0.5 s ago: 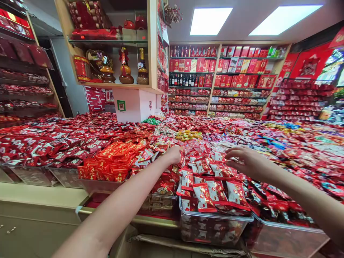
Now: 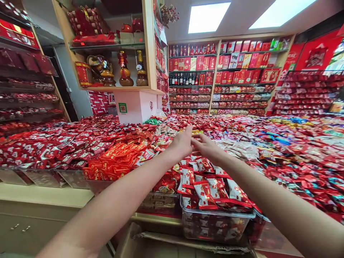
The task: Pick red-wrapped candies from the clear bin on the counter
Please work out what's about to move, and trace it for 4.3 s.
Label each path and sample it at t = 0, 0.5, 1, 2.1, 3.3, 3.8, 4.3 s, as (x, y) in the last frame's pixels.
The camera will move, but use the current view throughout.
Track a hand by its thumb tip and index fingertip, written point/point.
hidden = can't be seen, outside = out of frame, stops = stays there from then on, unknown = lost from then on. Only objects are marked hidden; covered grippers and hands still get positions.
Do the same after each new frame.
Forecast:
left hand: (189, 146)/(191, 128) (184, 151)/(184, 144) (186, 161)/(184, 160) (187, 154)/(185, 154) (201, 154)/(194, 156) (194, 140)/(192, 140) (193, 153)/(192, 153)
right hand: (191, 140)/(191, 139) (189, 147)/(187, 143) (202, 162)/(202, 162) (202, 153)/(199, 154) (211, 145)/(210, 145) (204, 147)/(205, 148) (210, 153)/(207, 154)

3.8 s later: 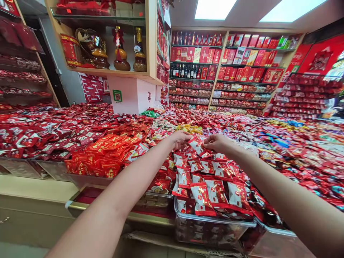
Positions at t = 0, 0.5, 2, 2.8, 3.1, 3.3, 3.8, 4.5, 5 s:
red and white candy packet: (197, 145) (198, 150) (202, 151) hidden hidden hidden hidden hidden hidden
red and white candy packet: hidden hidden hidden (177, 151) (180, 155) (183, 156) hidden hidden hidden
left hand: (192, 137)/(191, 137) (191, 151)/(189, 151) (191, 161)/(190, 157) (177, 147)/(175, 144) (178, 148)/(178, 143) (181, 155)/(182, 151) (189, 162)/(186, 163) (203, 170)/(196, 163) (202, 172)/(203, 168)
right hand: (204, 146)/(205, 147) (209, 153)/(205, 153) (215, 171)/(211, 162) (185, 166)/(183, 168) (192, 164)/(191, 167) (194, 168)/(194, 170) (199, 168)/(199, 166) (204, 164)/(203, 163) (211, 168)/(208, 165)

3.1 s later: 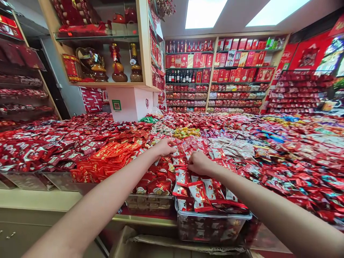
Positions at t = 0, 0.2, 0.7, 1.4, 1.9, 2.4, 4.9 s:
left hand: (176, 150)/(176, 146) (180, 157)/(180, 153) (187, 163)/(184, 164) (201, 170)/(194, 164) (199, 171)/(201, 168) (189, 190)/(192, 185) outside
right hand: (190, 165)/(190, 168) (192, 168)/(193, 171) (197, 168)/(197, 167) (201, 164)/(201, 163) (208, 167)/(205, 165) (199, 181)/(197, 183) unknown

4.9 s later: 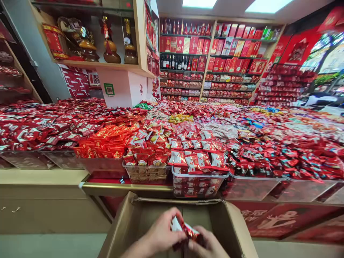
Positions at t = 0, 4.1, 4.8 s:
red and white candy packet: (184, 229) hidden (183, 199)

